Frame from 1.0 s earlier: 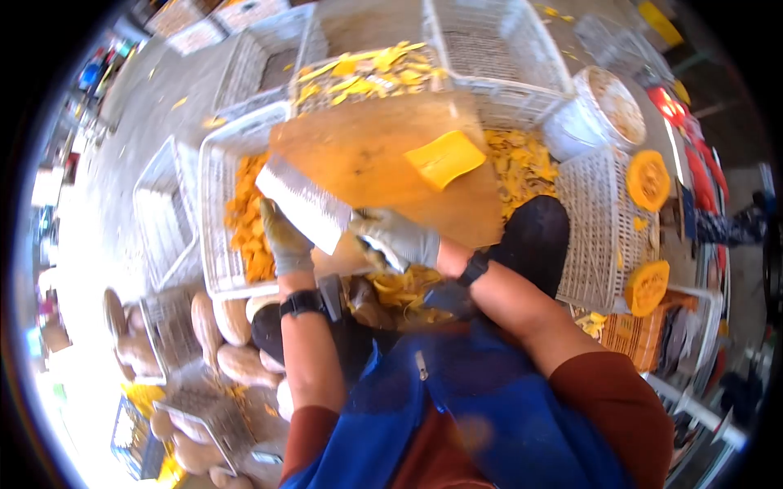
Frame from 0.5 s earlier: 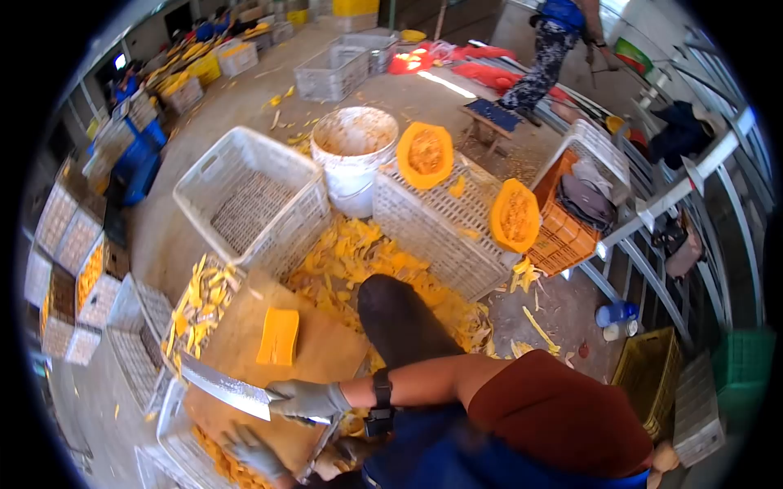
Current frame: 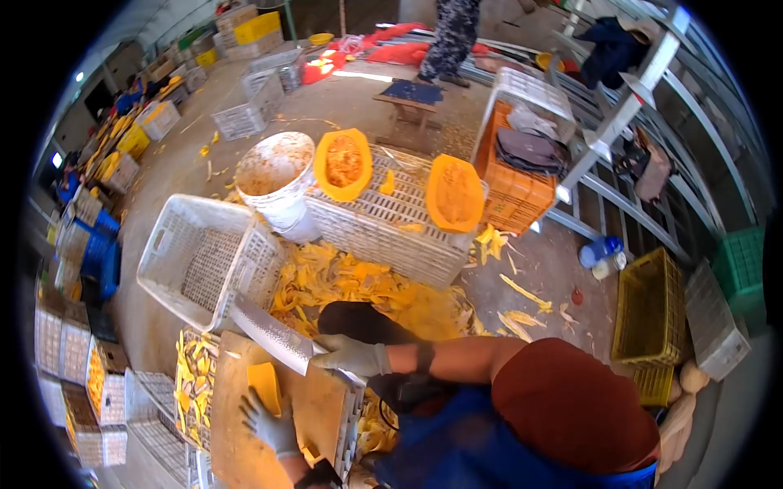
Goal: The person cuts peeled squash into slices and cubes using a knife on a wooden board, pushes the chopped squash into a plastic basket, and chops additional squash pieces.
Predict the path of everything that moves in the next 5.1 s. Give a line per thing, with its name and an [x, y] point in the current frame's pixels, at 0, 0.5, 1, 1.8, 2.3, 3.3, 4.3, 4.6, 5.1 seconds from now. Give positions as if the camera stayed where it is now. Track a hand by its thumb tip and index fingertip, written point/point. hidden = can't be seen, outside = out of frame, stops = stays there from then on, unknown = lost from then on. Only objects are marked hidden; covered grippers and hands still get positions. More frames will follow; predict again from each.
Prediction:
large steel knife: [276, 339] [422, 185] [287, 364] [249, 408] [228, 428] [246, 414] [300, 416] [274, 421] [255, 434]
large peeled squash piece: [264, 386] [254, 400] [273, 432] [259, 437] [269, 434] [274, 436] [288, 442] stops
left hand: [277, 407]/[248, 397] [267, 407]/[249, 399] [282, 439]/[268, 454] [279, 441]/[256, 452] [290, 440]/[257, 444] [305, 448]/[281, 456] [275, 444]/[261, 444] stops
right hand: [314, 363]/[315, 363] [420, 225]/[419, 229] [331, 375]/[332, 373] [289, 411]/[280, 400] [272, 427]/[264, 418] [287, 418]/[286, 407] [339, 414]/[333, 405] [313, 420]/[307, 409] [280, 424]/[281, 413]

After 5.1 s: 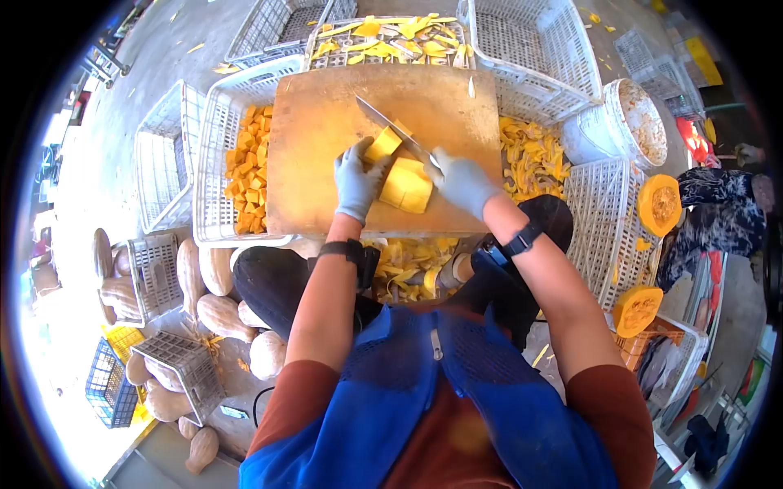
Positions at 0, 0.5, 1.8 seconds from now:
large steel knife: [395, 131] [367, 93] [436, 84]
large peeled squash piece: [407, 186] [407, 186] [425, 171]
small peeled squash slice: [384, 144] [371, 129] [295, 146]
left hand: [382, 159]/[370, 142] [376, 148]/[357, 130] [428, 190]/[401, 147]
right hand: [427, 166]/[437, 163] [405, 146]/[417, 141] [460, 149]/[463, 143]

